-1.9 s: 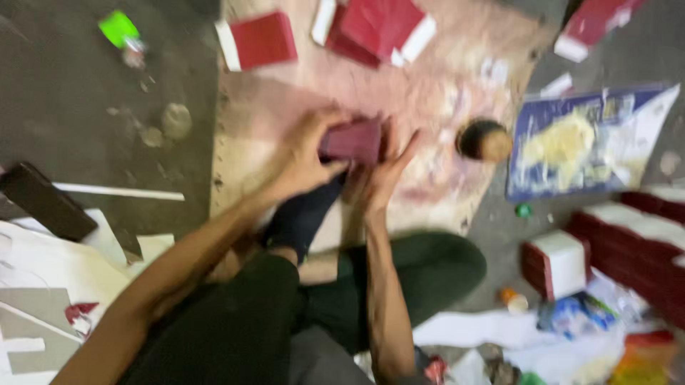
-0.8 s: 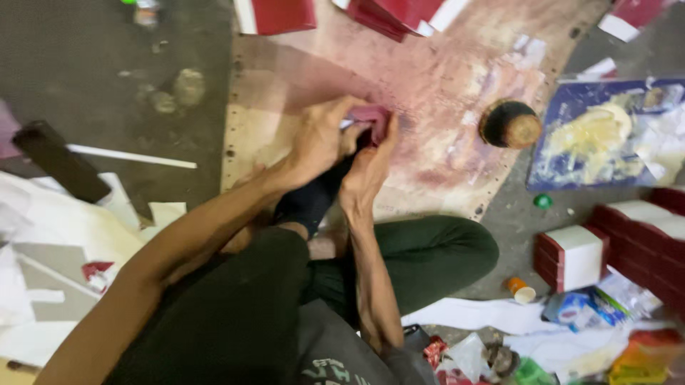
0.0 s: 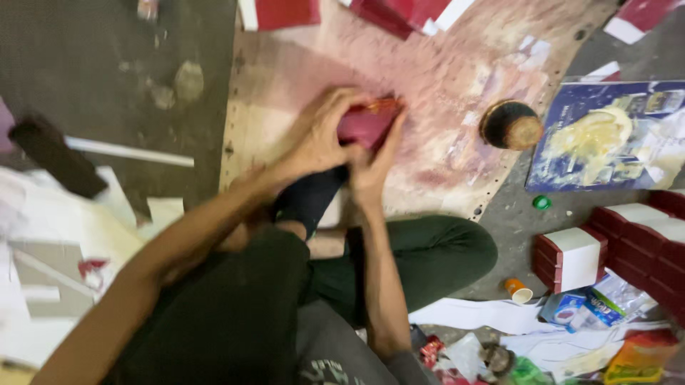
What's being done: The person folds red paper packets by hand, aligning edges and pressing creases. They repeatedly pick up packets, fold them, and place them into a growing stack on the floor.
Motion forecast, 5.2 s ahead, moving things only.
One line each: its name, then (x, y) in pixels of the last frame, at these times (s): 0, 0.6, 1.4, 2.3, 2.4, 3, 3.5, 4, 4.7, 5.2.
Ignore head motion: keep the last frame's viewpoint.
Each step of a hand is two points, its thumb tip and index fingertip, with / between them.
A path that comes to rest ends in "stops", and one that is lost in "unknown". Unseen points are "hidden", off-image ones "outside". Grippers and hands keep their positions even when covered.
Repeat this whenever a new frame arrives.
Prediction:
bundle of red paper packets: (368, 123) (376, 123) (353, 145) (357, 149) (350, 153) (404, 147) (377, 133) (373, 130) (379, 131) (374, 123)
left hand: (355, 140)/(357, 94) (363, 134)/(370, 106) (367, 133)/(372, 134) (365, 157)/(374, 133) (363, 160)/(374, 130) (375, 159)/(404, 126) (359, 154)/(382, 108) (375, 152)/(374, 111) (371, 122)/(370, 108) (370, 108)/(366, 101)
right hand: (356, 144)/(401, 110) (376, 134)/(424, 99) (384, 133)/(400, 112) (394, 145)/(395, 122) (400, 152)/(397, 124) (448, 147)/(444, 122) (384, 146)/(419, 121) (416, 148)/(426, 121) (365, 153)/(411, 118) (373, 152)/(386, 128)

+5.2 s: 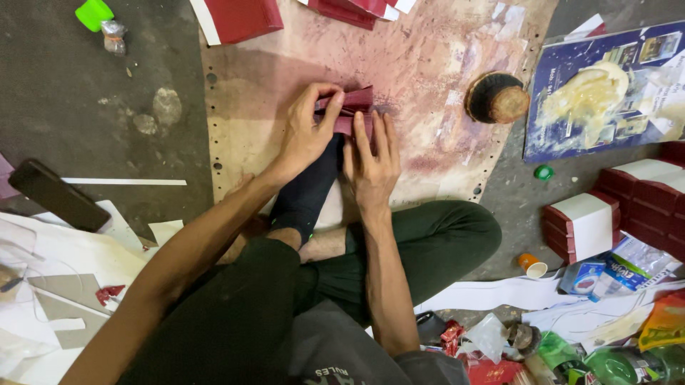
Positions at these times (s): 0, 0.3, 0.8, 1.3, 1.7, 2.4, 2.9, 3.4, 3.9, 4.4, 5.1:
left hand: (340, 97)/(336, 90) (349, 104)/(335, 90) (341, 108)/(337, 93) (343, 97)/(339, 92) (339, 107)/(337, 86) (342, 107)/(337, 100) (340, 107)/(336, 101) (341, 107)/(336, 101) (340, 108)/(335, 101) (345, 117)/(336, 107) (342, 116)/(334, 109)
right hand: (351, 140)/(358, 114) (352, 138)/(355, 115) (342, 137)/(397, 100) (344, 139)/(360, 115) (334, 140)/(381, 101) (344, 146)/(361, 122) (346, 143)/(363, 115) (348, 142)/(358, 117) (348, 141)/(358, 116) (341, 142)/(358, 120) (347, 147)/(366, 123)

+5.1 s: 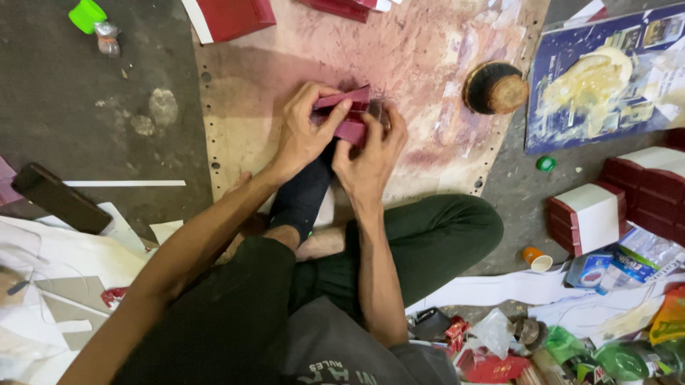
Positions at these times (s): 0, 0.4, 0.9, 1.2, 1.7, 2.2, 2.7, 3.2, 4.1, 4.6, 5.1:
bundle of red paper packets: (345, 112) (349, 119) (345, 125) (332, 138) (332, 141) (331, 141) (369, 92) (337, 89) (345, 110) (346, 101) (344, 98)
left hand: (343, 104)/(334, 97) (346, 127)/(339, 97) (346, 126)/(356, 116) (344, 125)/(351, 124) (348, 142)/(353, 129) (348, 143)/(354, 122) (344, 130)/(366, 76) (349, 131)/(328, 71) (334, 105)/(334, 89) (338, 96)/(335, 83) (347, 92)/(336, 83)
right hand: (349, 137)/(368, 111) (346, 127)/(389, 93) (362, 131)/(375, 107) (357, 123)/(366, 99) (368, 135)/(361, 107) (372, 133)/(366, 105) (310, 168)/(361, 119) (373, 124)/(403, 77) (333, 139)/(375, 97) (349, 132)/(359, 105) (347, 134)/(356, 112)

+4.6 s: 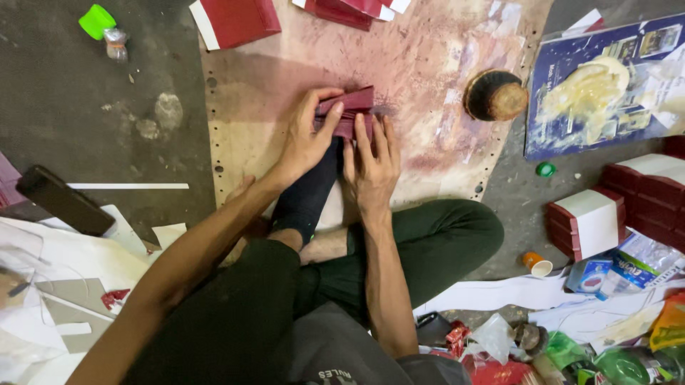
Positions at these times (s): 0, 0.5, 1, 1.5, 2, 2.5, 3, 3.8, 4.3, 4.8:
left hand: (340, 106)/(337, 93) (348, 103)/(338, 93) (343, 96)/(333, 93) (348, 113)/(340, 94) (349, 110)/(342, 99) (349, 109)/(341, 98) (350, 107)/(342, 98) (350, 112)/(344, 96) stops

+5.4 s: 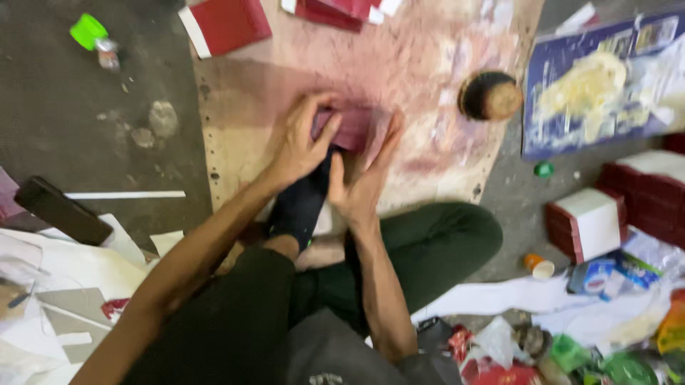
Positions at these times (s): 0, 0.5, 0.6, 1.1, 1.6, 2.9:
bundle of red paper packets: (349, 126) (348, 116) (350, 113) (331, 117) (343, 106) outside
left hand: (337, 118)/(335, 98) (339, 127)/(336, 103) (343, 115)/(333, 96) (325, 131)/(333, 103) (327, 125)/(324, 95) (182, 1)/outside
right hand: (338, 152)/(386, 117) (362, 131)/(427, 114) (354, 128)/(397, 92) (351, 150)/(350, 98) (346, 135)/(384, 108) (309, 28)/outside

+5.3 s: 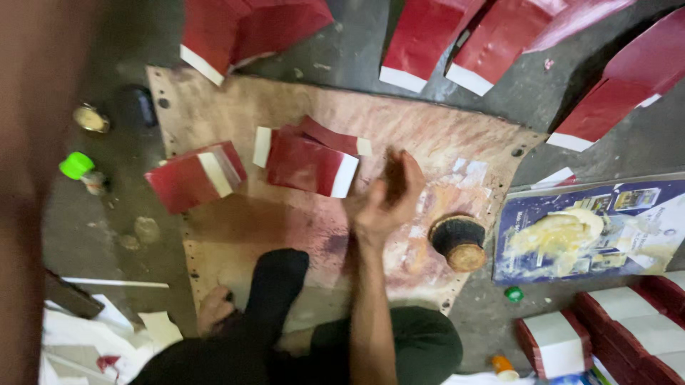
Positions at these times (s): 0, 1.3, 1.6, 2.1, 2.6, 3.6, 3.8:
bundle of red paper packets: (310, 164) (288, 294) (297, 278) (303, 287) (295, 293) (285, 295) (276, 302)
left hand: (326, 163)/(374, 101) (292, 275)/(291, 247) (292, 259)/(295, 243) (308, 260)/(320, 242) (304, 266)/(315, 252) (299, 284)/(306, 261) (302, 281)/(312, 256)
right hand: (391, 173)/(411, 155) (307, 277)/(369, 252) (319, 258)/(354, 235) (321, 272)/(341, 253) (320, 268)/(340, 248) (335, 256)/(332, 241) (329, 268)/(327, 245)

